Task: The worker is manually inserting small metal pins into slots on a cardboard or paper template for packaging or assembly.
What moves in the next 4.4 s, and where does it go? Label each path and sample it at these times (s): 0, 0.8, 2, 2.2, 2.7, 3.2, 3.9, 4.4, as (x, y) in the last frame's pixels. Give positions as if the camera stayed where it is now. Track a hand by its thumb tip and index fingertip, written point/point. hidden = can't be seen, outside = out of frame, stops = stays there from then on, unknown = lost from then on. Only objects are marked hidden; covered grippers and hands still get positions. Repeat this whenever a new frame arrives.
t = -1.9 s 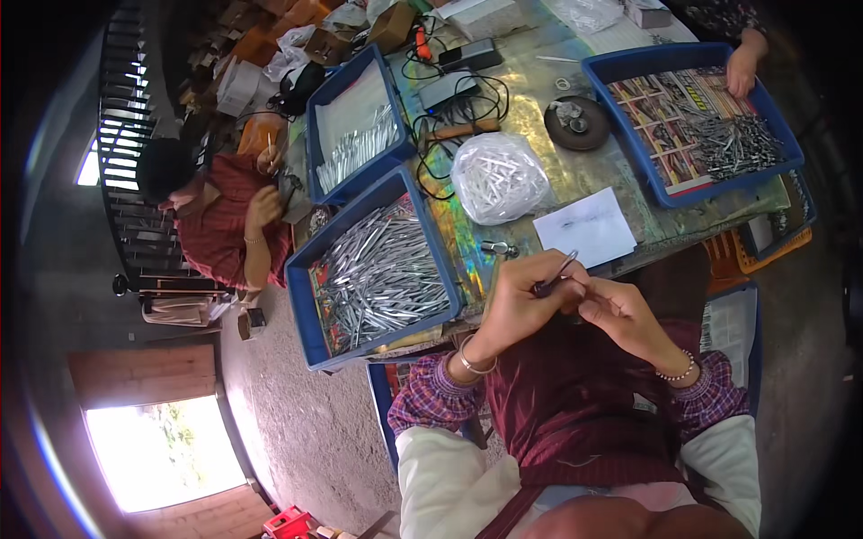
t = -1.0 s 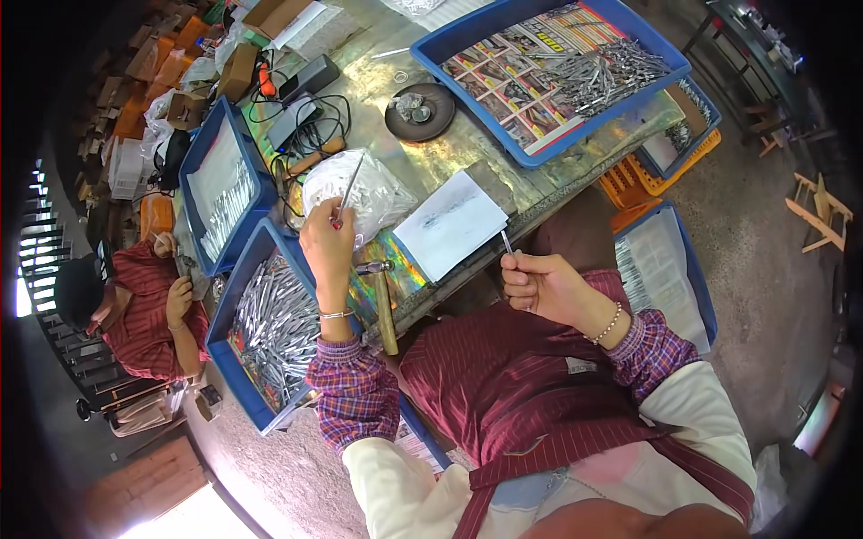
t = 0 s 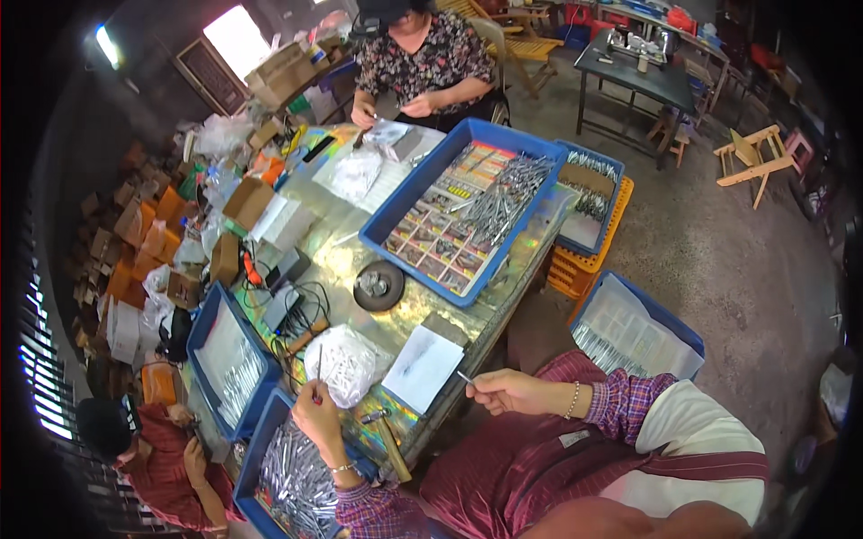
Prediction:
thin metal hand tool with dark red handle: (318, 373) (373, 412) (419, 406) (400, 404) (426, 398) (461, 405) (473, 405) (460, 405)
slim silver metal piece: (467, 379) (466, 378) (460, 393) (465, 389) (485, 390) (486, 391) (485, 380) (491, 385)
small white plastic strip: hidden hidden (444, 407) (426, 402) (456, 394) (473, 385) (487, 376) hidden
left hand: (320, 385)/(317, 383) (377, 408)/(380, 403) (453, 409)/(453, 402) (432, 402)/(433, 400) (451, 405)/(449, 400) (464, 403)/(458, 392) (474, 402)/(471, 391) (474, 398)/(469, 388)
right hand: (476, 383)/(470, 395) (477, 382)/(469, 393) (464, 401)/(462, 411) (471, 386)/(459, 391) (480, 383)/(469, 384) (487, 382)/(476, 375) (488, 382)/(477, 375) (488, 375)/(476, 376)

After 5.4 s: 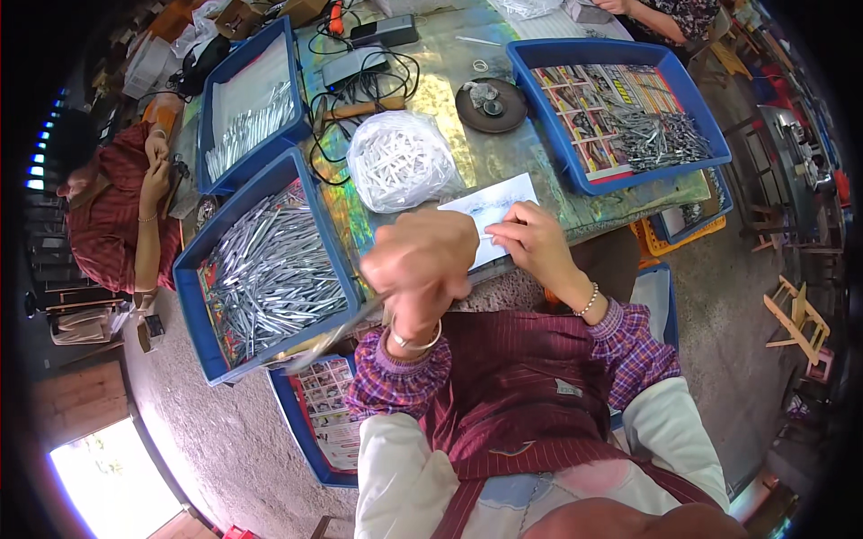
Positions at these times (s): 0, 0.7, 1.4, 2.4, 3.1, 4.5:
thin metal hand tool with dark red handle: hidden (452, 215) (449, 207) (495, 194) (411, 291) (470, 267)
slim silver metal piece: (488, 237) (508, 233) (505, 229) (518, 228) (489, 235) (489, 235)
left hand: (454, 234)/(460, 273) (478, 205)/(480, 237) (479, 197)/(477, 227) (526, 198)/(523, 224) (465, 279)/(464, 311) (504, 275)/(496, 304)
right hand: (502, 239)/(495, 233) (528, 233)/(528, 226) (520, 238)/(523, 230) (526, 236)/(528, 225) outside unknown

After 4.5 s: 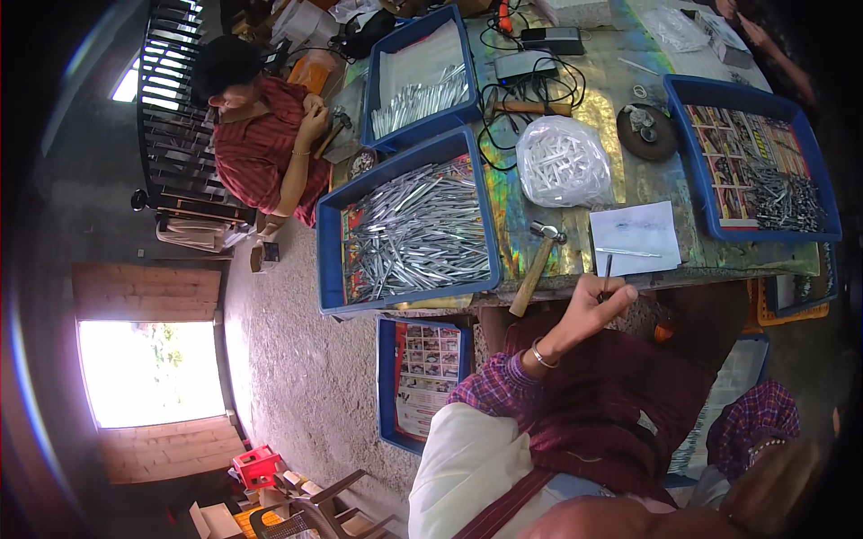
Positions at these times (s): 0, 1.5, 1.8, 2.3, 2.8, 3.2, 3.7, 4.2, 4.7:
thin metal hand tool with dark red handle: (607, 275) (639, 297) (637, 301) (615, 277) (615, 282) (619, 284) (641, 293) (432, 234) (456, 193)
slim silver metal piece: (628, 252) (674, 297) (728, 340) (683, 452) (675, 446) (674, 442) hidden hidden hidden
left hand: (633, 290)/(618, 316) (646, 294)/(652, 285) (644, 305)/(650, 299) (626, 294)/(627, 296) (621, 299)/(627, 297) (624, 304)/(631, 301) (635, 306)/(642, 299) (446, 231)/(448, 220) (450, 195)/(466, 178)

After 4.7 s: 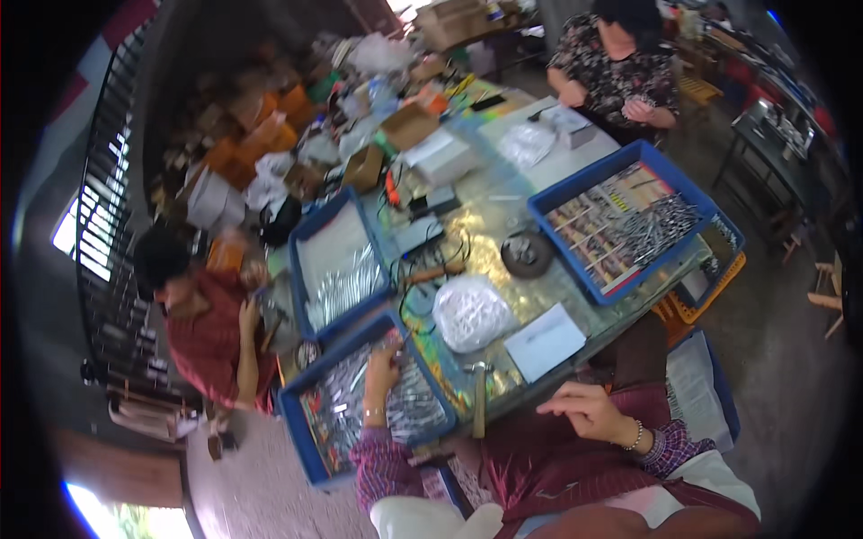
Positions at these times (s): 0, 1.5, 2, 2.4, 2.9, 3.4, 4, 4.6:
thin metal hand tool with dark red handle: (398, 354) (437, 302) (415, 373) (424, 374) (411, 367) (406, 362) (401, 374) (446, 350)
left hand: (393, 357)/(402, 339) (443, 312)/(437, 295) (415, 389)/(413, 369) (421, 391)/(419, 377) (413, 386)/(402, 379) (414, 381)/(410, 385) (418, 381)/(414, 388) (466, 376)/(464, 367)
right hand: (574, 406)/(548, 407) (524, 327)/(513, 325) (549, 367)/(535, 365) (547, 394)/(535, 391) (542, 398)/(530, 391) (545, 387)/(535, 385) (545, 397)/(539, 398) (538, 391)/(527, 393)

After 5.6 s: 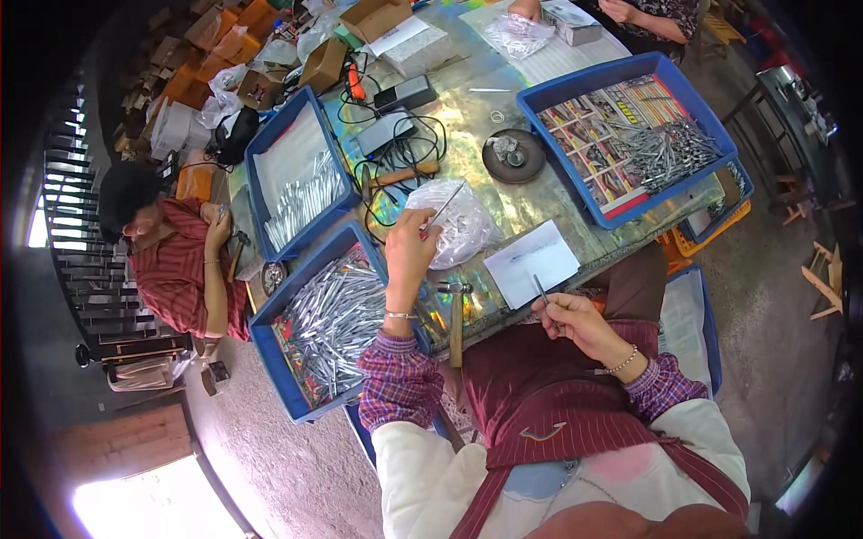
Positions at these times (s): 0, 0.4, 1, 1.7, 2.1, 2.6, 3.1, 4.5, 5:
thin metal hand tool with dark red handle: (440, 212) (461, 217) (449, 257) (524, 301) (541, 307) (542, 310) (516, 278) stops
slim silver metal piece: (542, 294) (537, 296) (547, 299) (567, 292) (562, 289) (565, 292) (560, 301) (546, 312) (547, 311)
small white plastic strip: hidden hidden (518, 287) (548, 291) (559, 290) (562, 293) hidden hidden hidden
left hand: (438, 226)/(432, 213) (444, 226)/(443, 216) (494, 276)/(496, 270) (529, 302)/(529, 290) (538, 310)/(543, 298) (540, 311)/(547, 300) (537, 306)/(539, 300) stops
right hand: (551, 306)/(539, 309) (551, 304)/(536, 310) (554, 298)/(537, 296) (570, 288)/(558, 283) (564, 297)/(553, 284) (564, 298)/(554, 284) (566, 292)/(550, 287) (555, 317)/(545, 313) (554, 320)/(546, 306)

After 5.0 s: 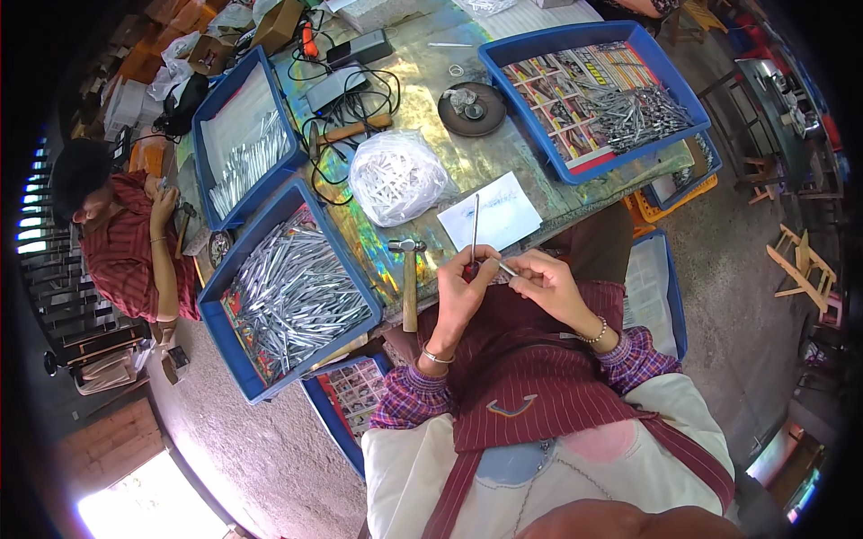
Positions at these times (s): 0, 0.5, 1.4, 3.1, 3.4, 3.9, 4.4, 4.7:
thin metal hand tool with dark red handle: (473, 234) (399, 245) (436, 226) (429, 240) (426, 244) (429, 238) (439, 234) (449, 234)
slim silver metal piece: (507, 269) (480, 238) (495, 235) (526, 219) (639, 218) (640, 342) (618, 363) (612, 362)
left hand: (495, 258)/(496, 255) (427, 228)/(442, 250) (462, 215)/(466, 244) (467, 225)/(467, 256) (467, 232)/(466, 262) (475, 237)/(461, 264) (478, 239)/(468, 265) (486, 242)/(476, 269)
right hand: (515, 279)/(507, 265) (499, 238)/(495, 233) (515, 238)/(513, 229) (556, 207)/(554, 202) (669, 212)/(664, 206) (657, 333)/(654, 333) (629, 353)/(627, 354) (624, 351)/(624, 350)

